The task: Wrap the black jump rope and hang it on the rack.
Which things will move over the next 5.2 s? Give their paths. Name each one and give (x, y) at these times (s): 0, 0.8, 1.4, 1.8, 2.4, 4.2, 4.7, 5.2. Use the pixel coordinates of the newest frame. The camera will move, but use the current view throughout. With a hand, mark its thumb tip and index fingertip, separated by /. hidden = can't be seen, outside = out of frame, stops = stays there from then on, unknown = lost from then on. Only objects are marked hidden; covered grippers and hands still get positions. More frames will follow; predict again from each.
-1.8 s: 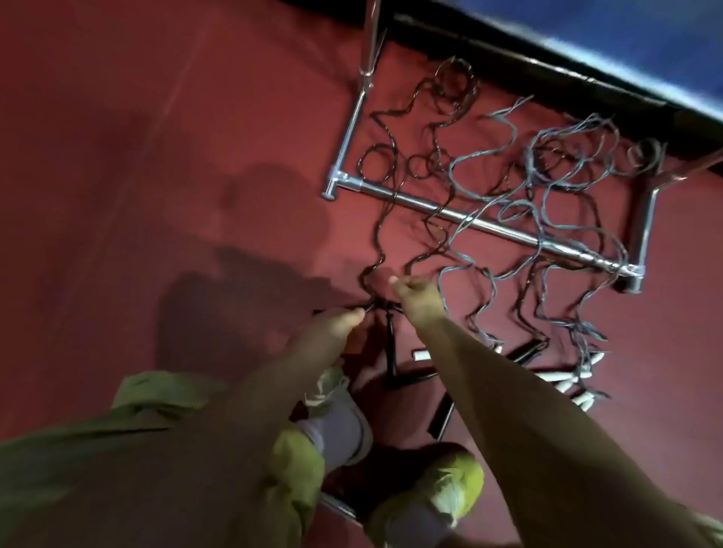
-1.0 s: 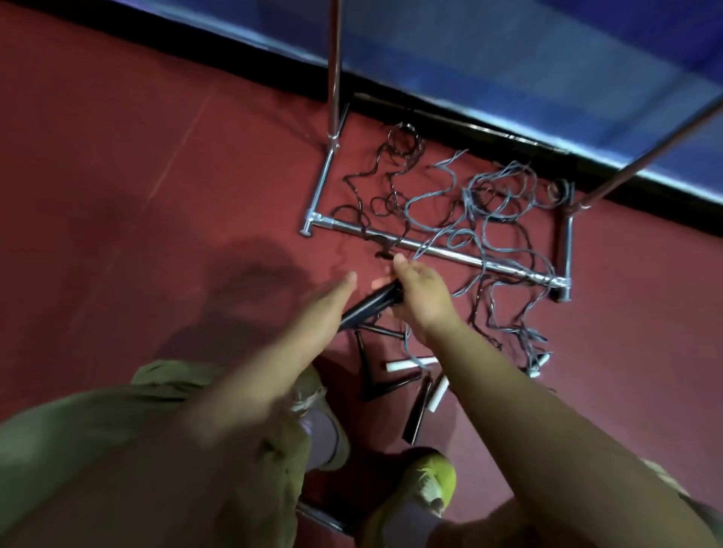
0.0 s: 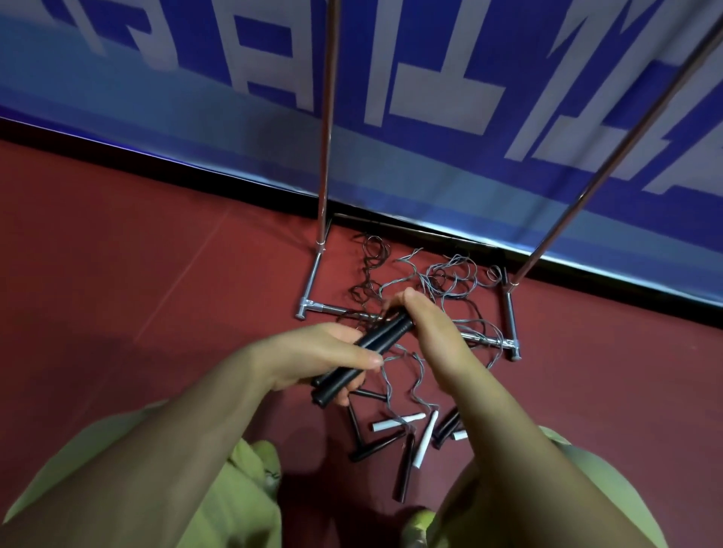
black jump rope: (376, 342) (347, 285) (339, 305) (396, 384) (368, 306) (405, 330) (381, 307) (380, 299)
left hand: (388, 367)/(377, 368) (372, 302)/(393, 291) (349, 330)/(365, 312) (394, 419)/(419, 407) (383, 313)/(386, 306) (420, 334)/(413, 350) (387, 302)/(392, 319) (374, 285)/(381, 331)
right hand: (404, 285)/(378, 308) (401, 295)/(376, 313) (377, 327)/(364, 320) (380, 332)/(389, 327) (386, 298)/(401, 325) (402, 269)/(397, 310) (393, 296)/(386, 311) (400, 291)/(393, 307)

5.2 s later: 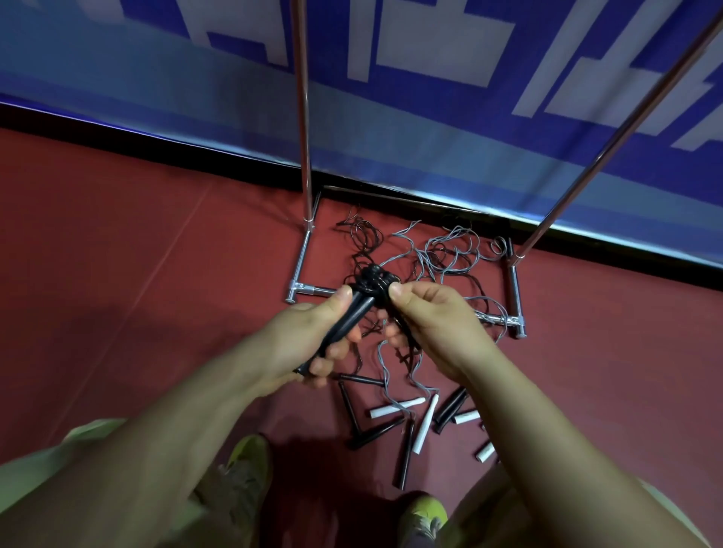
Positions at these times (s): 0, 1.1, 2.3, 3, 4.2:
black jump rope: (361, 298) (363, 303) (369, 309) (385, 294) (371, 302)
left hand: (352, 284)/(363, 338) (374, 331)/(368, 335) (358, 312)/(341, 317) (373, 309)/(396, 350) (368, 331)/(350, 329)
right hand: (386, 287)/(379, 306) (376, 280)/(364, 321) (373, 286)/(350, 327) (402, 270)/(358, 303) (378, 285)/(377, 331)

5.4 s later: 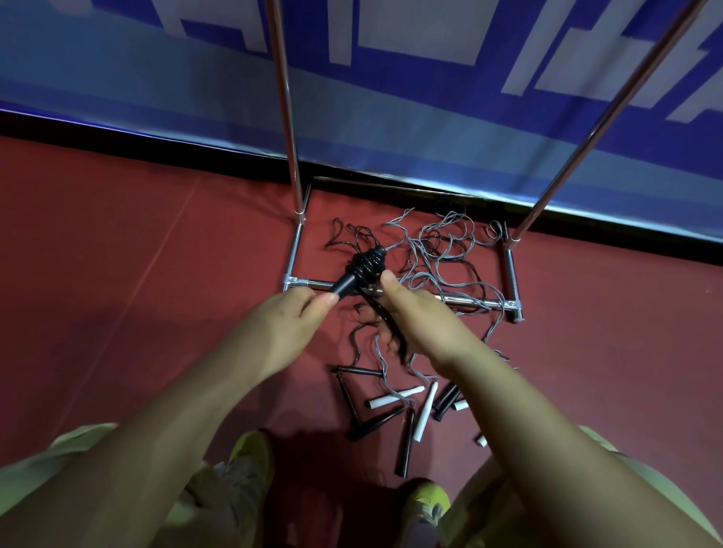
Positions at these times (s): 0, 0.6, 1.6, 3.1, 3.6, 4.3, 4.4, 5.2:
black jump rope: (359, 276) (365, 281) (359, 274) (366, 274) (366, 298) (363, 292) (364, 290) (364, 282)
left hand: (331, 291)/(320, 318) (350, 318)/(334, 309) (330, 281)/(341, 324) (332, 279)/(345, 344) (355, 305)/(343, 362) (342, 294)/(333, 344) (341, 297)/(328, 339) (321, 272)/(364, 349)
right hand: (381, 269)/(364, 324) (375, 270)/(373, 321) (373, 272)/(368, 321) (399, 264)/(378, 257) (382, 290)/(376, 287) (383, 284)/(374, 304) (384, 283)/(370, 297) (373, 291)/(368, 268)

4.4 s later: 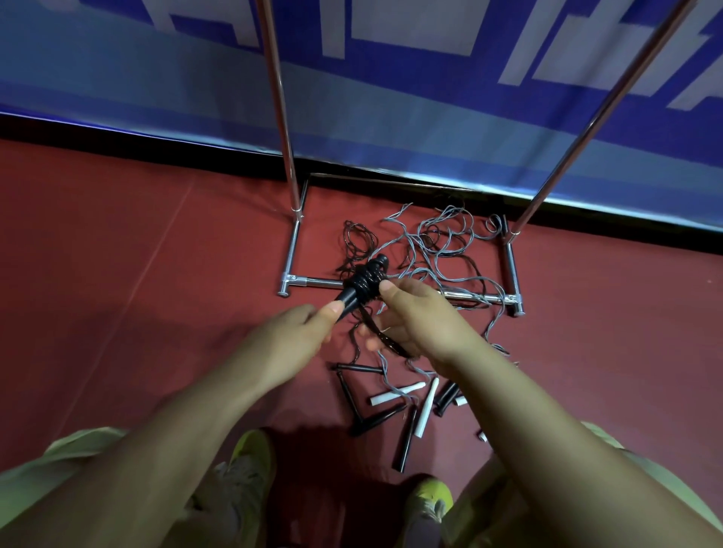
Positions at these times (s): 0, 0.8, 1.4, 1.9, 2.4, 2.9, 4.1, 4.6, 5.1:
left hand: (337, 296)/(324, 338) (315, 271)/(360, 349) (324, 296)/(342, 344) (327, 297)/(330, 324) (355, 328)/(329, 331) (328, 283)/(349, 344) (347, 315)/(328, 320) (324, 283)/(358, 346) (337, 292)/(347, 349)
right hand: (380, 281)/(366, 295) (369, 289)/(364, 265) (364, 296)/(375, 300) (377, 273)/(360, 286) (359, 295)/(368, 280) (359, 287)/(365, 273) (358, 291)/(367, 290) (367, 290)/(357, 269) (366, 295)/(365, 291)

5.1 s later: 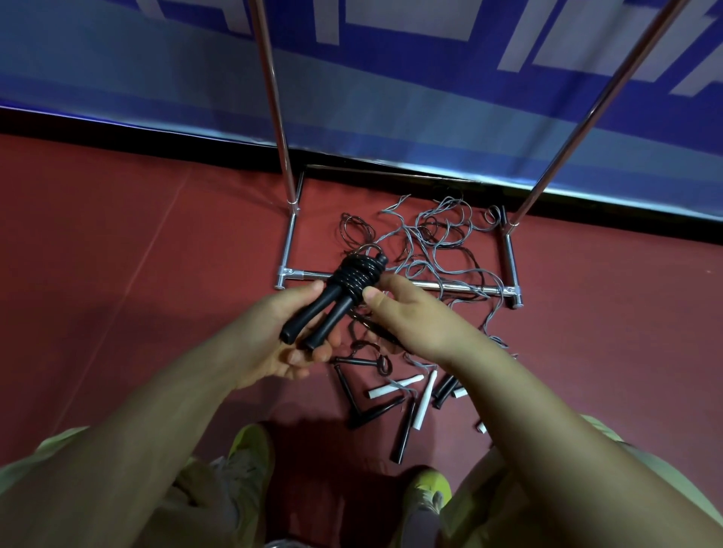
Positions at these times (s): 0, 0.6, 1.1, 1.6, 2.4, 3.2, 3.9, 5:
black jump rope: (349, 282) (356, 285) (357, 274) (352, 284) (357, 286) (363, 288) (351, 282) (361, 278)
left hand: (331, 286)/(342, 343) (340, 306)/(320, 320) (350, 314)/(345, 320) (325, 289)/(338, 346) (339, 305)/(327, 326) (351, 297)/(351, 350) (331, 294)/(350, 335) (353, 319)/(339, 319)
right hand: (362, 288)/(361, 284) (354, 282)/(351, 291) (355, 286)/(369, 257) (358, 291)/(357, 282) (356, 278)/(346, 295) (362, 268)/(360, 279) (367, 270)/(375, 341) (355, 292)/(353, 291)

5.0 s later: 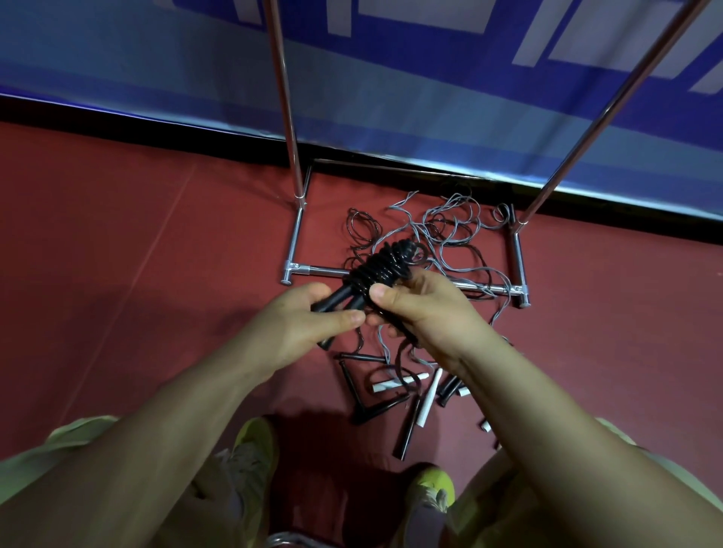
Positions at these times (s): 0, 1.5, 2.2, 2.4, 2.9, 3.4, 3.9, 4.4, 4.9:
black jump rope: (373, 275) (363, 268) (373, 289) (372, 283) (373, 263) (371, 276) (380, 283) (373, 276) (374, 276)
left hand: (365, 316)/(349, 316) (328, 271)/(345, 326) (363, 314)/(331, 333) (367, 318)/(355, 329) (340, 268)/(373, 337) (341, 276)/(355, 334) (353, 290)/(339, 322) (349, 297)/(345, 308) (365, 313)/(336, 311)
right hand: (367, 289)/(364, 288) (361, 290)/(371, 326) (361, 290)/(348, 318) (359, 287)/(351, 316) (374, 275)/(359, 282) (371, 288)/(358, 300) (362, 288)/(369, 332) (360, 291)/(361, 322) (364, 278)/(383, 333)

